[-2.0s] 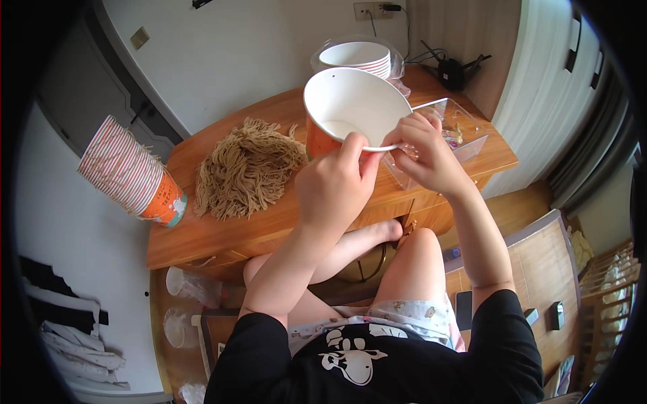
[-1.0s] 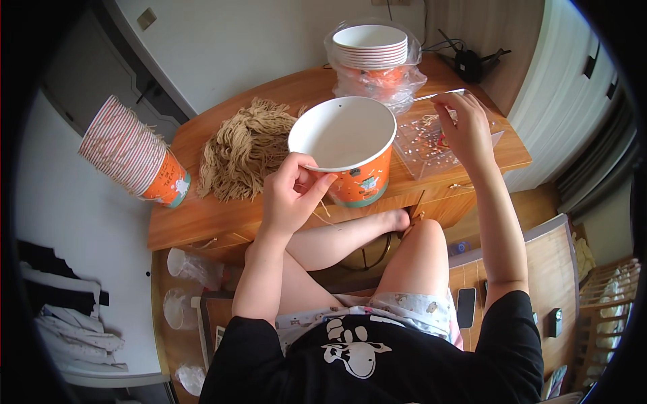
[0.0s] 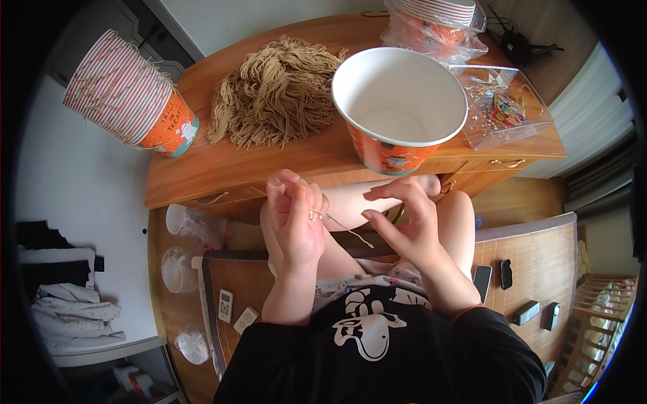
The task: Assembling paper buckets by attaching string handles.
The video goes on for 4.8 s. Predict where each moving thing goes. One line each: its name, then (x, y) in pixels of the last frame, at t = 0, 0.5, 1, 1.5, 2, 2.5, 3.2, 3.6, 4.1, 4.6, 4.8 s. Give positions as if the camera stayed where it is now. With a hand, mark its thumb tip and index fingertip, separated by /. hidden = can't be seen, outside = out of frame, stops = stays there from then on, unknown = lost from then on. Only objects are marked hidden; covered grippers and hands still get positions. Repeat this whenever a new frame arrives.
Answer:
piece of twine: (346, 228) (343, 212) (355, 223) (373, 230) (377, 218) (385, 194) (383, 150) (387, 147) (385, 144) (371, 138) (376, 141)
left hand: (301, 189)/(297, 177) (301, 197)/(302, 194) (327, 202)/(335, 193) (369, 211)/(381, 224) (373, 213)/(373, 209) (378, 195)/(374, 189) (378, 156)/(373, 156) (388, 161)/(378, 152) (387, 155)/(375, 147) (382, 153)/(372, 148) (377, 153)/(374, 153)
right hand: (363, 218)/(371, 196) (368, 214)/(369, 191) (377, 215)/(378, 191) (379, 215)/(385, 195) (384, 209)/(377, 195) (392, 183)/(390, 169) (434, 158)/(437, 135) (415, 114)/(407, 76) (406, 114)/(386, 77) (393, 120)/(357, 84) (398, 131)/(379, 76)

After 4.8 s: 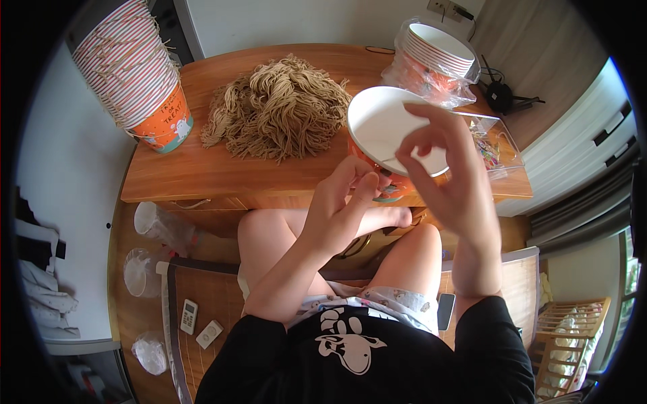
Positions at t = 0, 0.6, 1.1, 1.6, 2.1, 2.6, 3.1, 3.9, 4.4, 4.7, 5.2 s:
piece of twine: (382, 171) (383, 182) (381, 191) (381, 199) (366, 204) (375, 177) (372, 182) (369, 198) (369, 203) stops
left hand: (379, 181)/(374, 180) (380, 180)/(387, 184) (381, 191)/(385, 184) (379, 195)/(381, 185) (367, 183)/(366, 174) (368, 180)/(366, 173) (369, 185)/(366, 173) (372, 181)/(369, 174) stops
right hand: (403, 164)/(401, 117) (365, 205)/(391, 193) (377, 221)/(397, 211) (382, 208)/(412, 197) (388, 190)/(388, 170) (386, 174)/(391, 158) (382, 178)/(386, 157) (385, 175)/(397, 161) (390, 179)/(398, 160) (385, 183)/(392, 166) (387, 182)/(395, 161)

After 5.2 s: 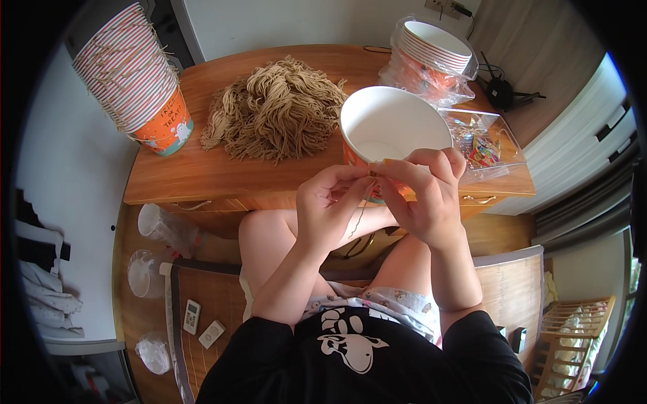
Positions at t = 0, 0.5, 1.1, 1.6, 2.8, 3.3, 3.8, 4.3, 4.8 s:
orange paper bucket: (393, 136) (393, 136) (393, 136) (393, 136) (393, 136) (393, 136) (393, 136) (395, 141) (376, 160)
piece of twine: (365, 202) (366, 200) (373, 202) (372, 198) (376, 200) (382, 199) (384, 199) (386, 203) (384, 146)
left hand: (364, 183)/(366, 172) (367, 182)/(369, 172) (369, 183)/(374, 175) (371, 178)/(374, 175) (382, 177)/(392, 168) (382, 179)/(392, 167) (381, 182)/(383, 177) (375, 177)/(379, 176) (307, 150)/(303, 147)
right hand: (381, 181)/(387, 159) (383, 179)/(391, 160) (382, 185)/(389, 165) (390, 177)/(401, 160) (394, 208)/(429, 191) (382, 217)/(414, 192) (377, 225)/(404, 206) (386, 244)/(408, 220) (462, 152)/(462, 141)

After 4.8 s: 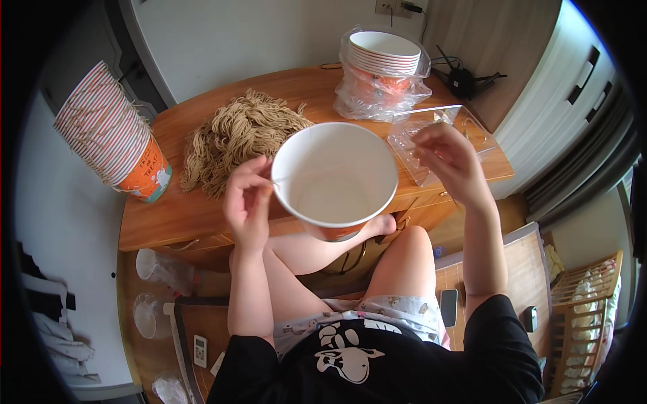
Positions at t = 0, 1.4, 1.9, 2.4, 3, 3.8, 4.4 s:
orange paper bucket: (335, 180) (358, 153) stops
piece of twine: (339, 165) (363, 171) (367, 177) (363, 167) (365, 148) (367, 116) (363, 126)
left hand: (269, 182)/(266, 180) (296, 209)/(308, 196) (327, 226)/(335, 240) (339, 220)/(349, 221) (327, 199)/(327, 201) (333, 185)/(337, 192) (328, 184)/(337, 189)
right hand: (418, 154)/(415, 142) (349, 225)/(359, 193) (366, 230)/(387, 200) (358, 216)/(351, 204) (368, 185)/(359, 156) (357, 171)/(333, 153) (357, 174)/(343, 145)

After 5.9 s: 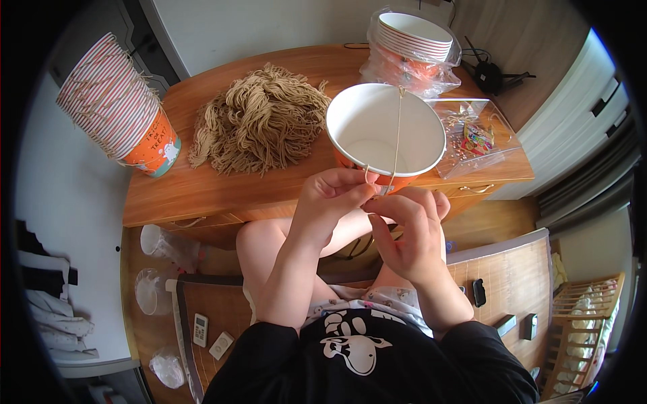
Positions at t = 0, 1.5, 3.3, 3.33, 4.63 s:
piece of twine: (397, 146) (397, 144) (394, 126) (394, 125) (393, 130)
left hand: (365, 186)/(371, 175) (373, 205)/(378, 180) (363, 184)/(362, 175) stops
right hand: (375, 216)/(378, 199) (375, 206)/(389, 186) (371, 174)/(366, 151) (372, 175)/(367, 151) (380, 175)/(390, 158)

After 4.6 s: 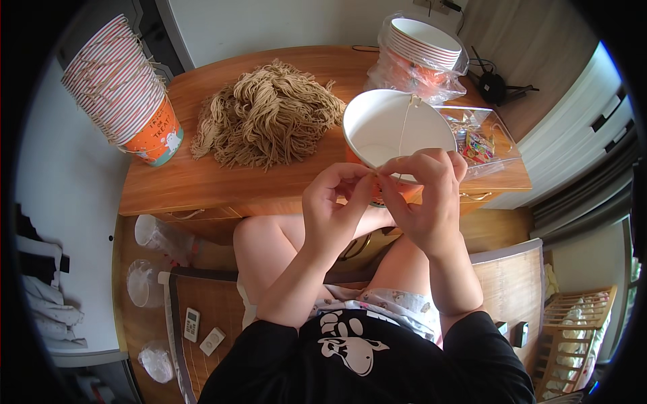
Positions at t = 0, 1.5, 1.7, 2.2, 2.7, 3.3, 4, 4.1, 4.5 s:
left hand: (370, 182)/(368, 174) (365, 178)/(362, 175) (365, 179)/(363, 177) (366, 175)/(374, 161) (374, 174)/(384, 166) (376, 177)/(385, 166) (382, 176)/(388, 169) stops
right hand: (387, 176)/(401, 159) (381, 185)/(383, 164) (387, 174)/(404, 147) (391, 179)/(406, 150) (393, 199)/(407, 178) (401, 181)/(418, 156) (404, 193)/(428, 171) (402, 190)/(426, 169) (403, 191)/(426, 177)

